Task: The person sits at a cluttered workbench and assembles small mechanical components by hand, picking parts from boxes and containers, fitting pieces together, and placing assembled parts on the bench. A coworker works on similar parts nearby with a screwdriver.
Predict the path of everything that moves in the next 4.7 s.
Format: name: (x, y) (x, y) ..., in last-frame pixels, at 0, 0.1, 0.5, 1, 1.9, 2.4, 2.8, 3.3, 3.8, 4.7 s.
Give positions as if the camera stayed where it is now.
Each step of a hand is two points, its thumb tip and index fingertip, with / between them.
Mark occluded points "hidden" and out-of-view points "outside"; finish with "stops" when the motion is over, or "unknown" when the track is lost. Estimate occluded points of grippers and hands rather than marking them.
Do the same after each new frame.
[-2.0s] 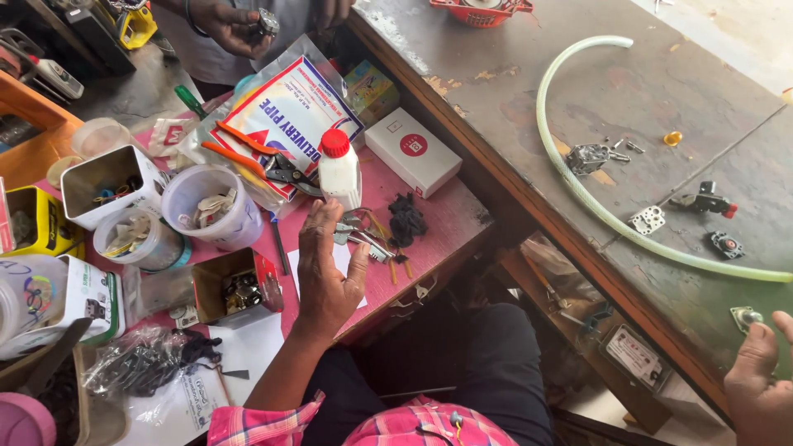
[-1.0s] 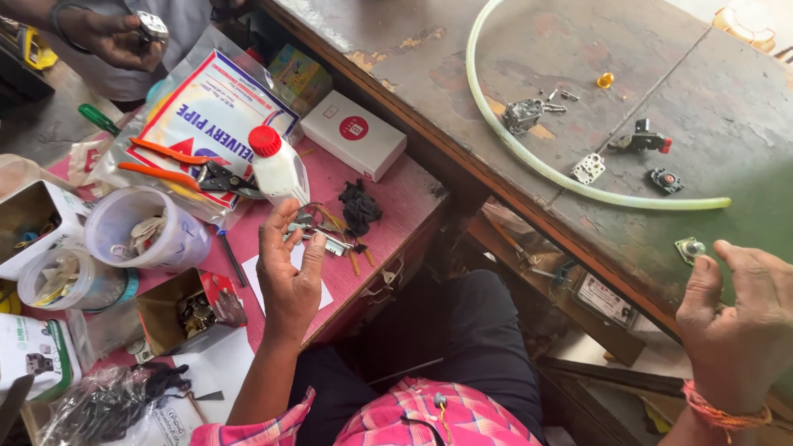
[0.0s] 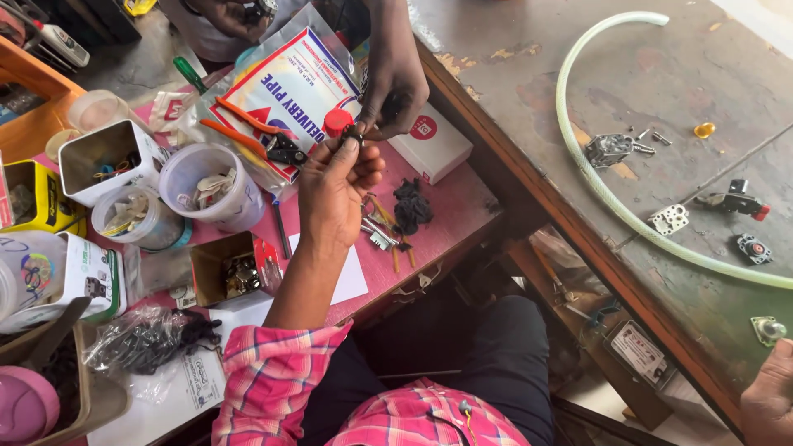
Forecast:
small black gasket: (354, 130) (356, 147) (454, 224) (522, 258) (556, 250) (538, 274) (535, 276) (525, 273) (522, 274) (517, 303)
left hand: (349, 144)/(356, 142) (355, 155)/(363, 156) (439, 230)/(453, 225) (507, 272)/(510, 242) (527, 260)/(538, 253) (528, 274)/(530, 275) (499, 269)/(521, 282) (512, 282)/(514, 280) (510, 275)/(509, 278) (495, 300)/(502, 306)
right hand: (777, 351)/(753, 338) (774, 346)/(750, 334) (619, 335)/(624, 322) (538, 272)/(528, 260) (571, 267)/(567, 262) (564, 281)/(561, 266) (556, 278)/(544, 277) (540, 277)/(530, 276) (537, 282)/(529, 276) (533, 320)/(532, 312)

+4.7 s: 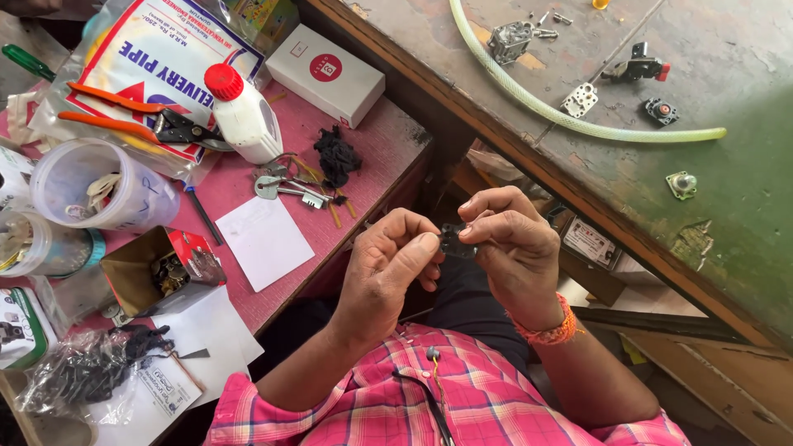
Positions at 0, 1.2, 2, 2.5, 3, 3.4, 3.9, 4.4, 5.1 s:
small black gasket: (452, 234) (458, 228) (481, 225) (479, 226) (481, 227) (488, 230) (642, 218) (644, 206) (519, 226)
metal carburetor body: (509, 42) (509, 42) (509, 42) (509, 42) (509, 42) (509, 42) (509, 42) (505, 41) (494, 168)
left hand: (428, 237)/(438, 242) (441, 234)/(442, 238) (472, 236)/(469, 231) (470, 235)/(464, 228) (471, 235)/(469, 232) (480, 240)/(474, 239) (499, 160)/(470, 101) (527, 76)/(496, 22) (490, 196)/(488, 149)
right hand: (474, 247)/(467, 240) (469, 234)/(484, 199) (500, 235)/(496, 224) (500, 236)/(495, 226) (498, 233)/(492, 224) (499, 233)/(493, 226) (642, 222)/(661, 216) (654, 211)/(661, 204) (668, 210)/(663, 210)

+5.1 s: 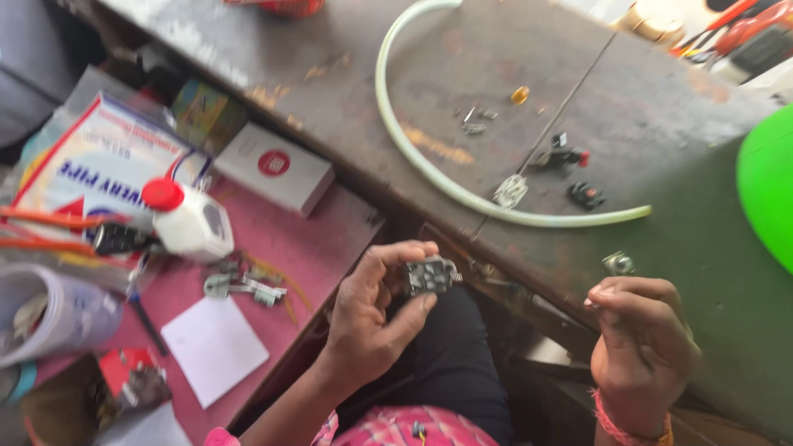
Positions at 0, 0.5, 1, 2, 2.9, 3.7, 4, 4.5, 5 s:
small black gasket: (465, 324) (397, 338) (390, 346) (366, 365) (367, 356) (370, 368) (369, 369) (340, 376) (308, 380)
metal carburetor body: (430, 275) (375, 363) (370, 366) (362, 367) (360, 359) (366, 369) (365, 369) (332, 376) (304, 381)
left hand: (429, 302)/(422, 258) (377, 384)/(385, 332) (367, 379)/(378, 334) (338, 359)/(375, 340) (366, 357)/(382, 344) (358, 356)/(375, 344) (356, 355)/(374, 345) (330, 361)/(340, 345) (291, 371)/(315, 357)
right hand: (593, 306)/(588, 307) (414, 345)/(418, 311) (402, 347)/(410, 305) (371, 395)/(364, 386) (367, 401)/(359, 390) (385, 390)/(381, 379) (381, 400)/(378, 382) (362, 393)/(365, 371) (323, 400)/(316, 392)

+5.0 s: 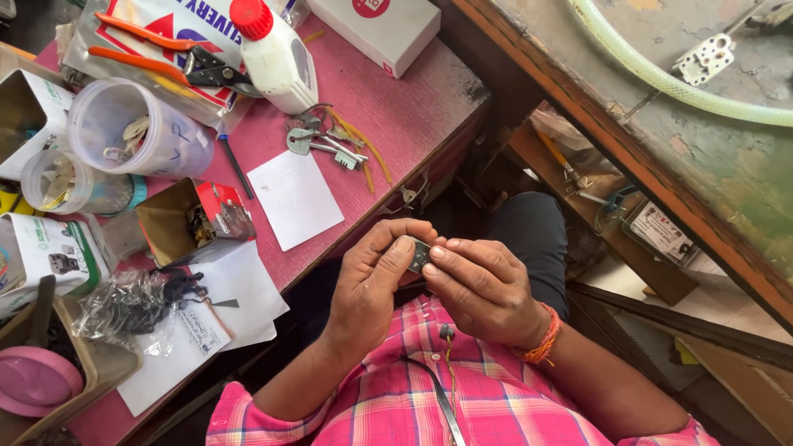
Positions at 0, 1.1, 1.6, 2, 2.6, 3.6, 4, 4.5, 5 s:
small black gasket: (419, 255) (431, 276) (433, 274) (426, 267) (445, 258) (428, 257) (429, 256) (437, 256) hidden
metal carburetor body: (416, 255) (427, 275) (429, 273) (422, 267) (442, 259) (426, 261) (427, 260) (433, 257) (442, 248)
silver perforated metal plate: (704, 59) (704, 59) (704, 59) (704, 59) (704, 59) (706, 64) (715, 92) (588, 215) (468, 270)
left hand: (402, 243)/(427, 234) (431, 305)/(441, 222) (426, 300)/(440, 219) (427, 296)/(439, 221) (444, 286)/(458, 222) (429, 277)/(440, 216) (428, 276)/(440, 217) (443, 281)/(449, 212) (456, 280)/(464, 204)
right hand: (430, 278)/(427, 268) (449, 293)/(442, 298) (452, 291)/(483, 293) (447, 282)/(438, 283) (467, 284)/(456, 282) (720, 79)/(699, 43) (713, 106)/(732, 98) (610, 221)/(609, 180) (477, 291)/(461, 244)

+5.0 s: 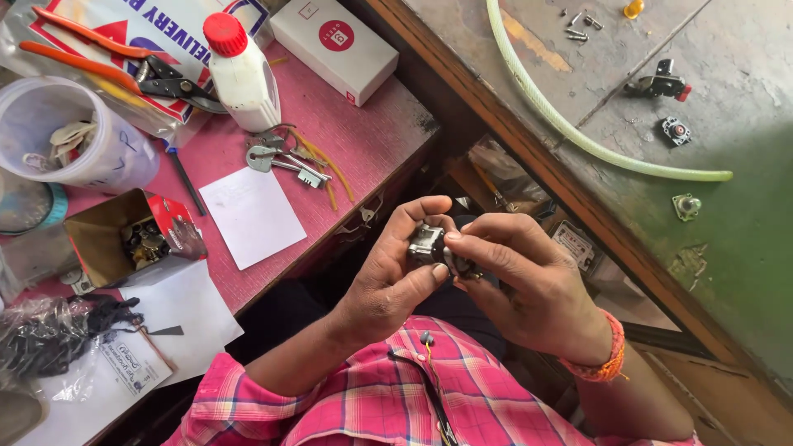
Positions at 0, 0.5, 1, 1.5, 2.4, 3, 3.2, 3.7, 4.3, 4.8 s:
metal carburetor body: (428, 244) (434, 249) (432, 250) (433, 249) (453, 252) (440, 245) (447, 240) (443, 241) (442, 237) (441, 235)
silver perforated metal plate: (458, 260) (457, 259) (455, 258) (456, 255) (458, 251) (444, 243) (452, 240) (449, 240) (445, 237) (444, 236)
black plastic cover with red center: (675, 130) (675, 130) (675, 130) (675, 130) (675, 130) (680, 130) (687, 127) (648, 170) (662, 132) (662, 132)
square metal plate with clear primer bulb: (686, 206) (686, 206) (686, 206) (686, 206) (686, 206) (686, 206) (686, 206) (686, 206) (686, 206) (749, 192)
left hand: (441, 273)/(447, 204) (447, 277)/(456, 204) (445, 276)/(454, 210) (450, 271)/(454, 216) (450, 257)/(467, 215) (434, 248)/(448, 206) (442, 249)/(460, 203) (438, 246)/(457, 198) (434, 243)/(449, 196) (433, 238)/(447, 195)
right hand: (461, 282)/(454, 236) (459, 286)/(456, 237) (460, 286)/(449, 240) (457, 275)/(450, 238) (730, 159)/(744, 137) (691, 130)/(705, 102) (678, 145)/(685, 121) (645, 192)/(654, 147) (769, 131)/(780, 114) (767, 192)/(760, 177)

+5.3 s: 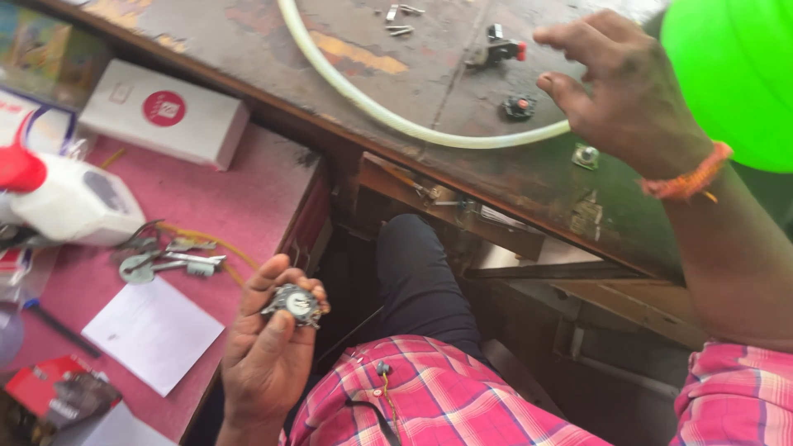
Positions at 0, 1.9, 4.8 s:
metal carburetor body: (294, 305) (296, 332) (109, 343)
silver perforated metal plate: (297, 302) (301, 330) hidden
black throttle valve with red knob: (498, 50) (527, 2) hidden
left hand: (281, 317)/(278, 262) (284, 340)/(291, 294) (101, 337)/(104, 334)
right hand: (542, 79)/(546, 43) (525, 17)/outside unknown

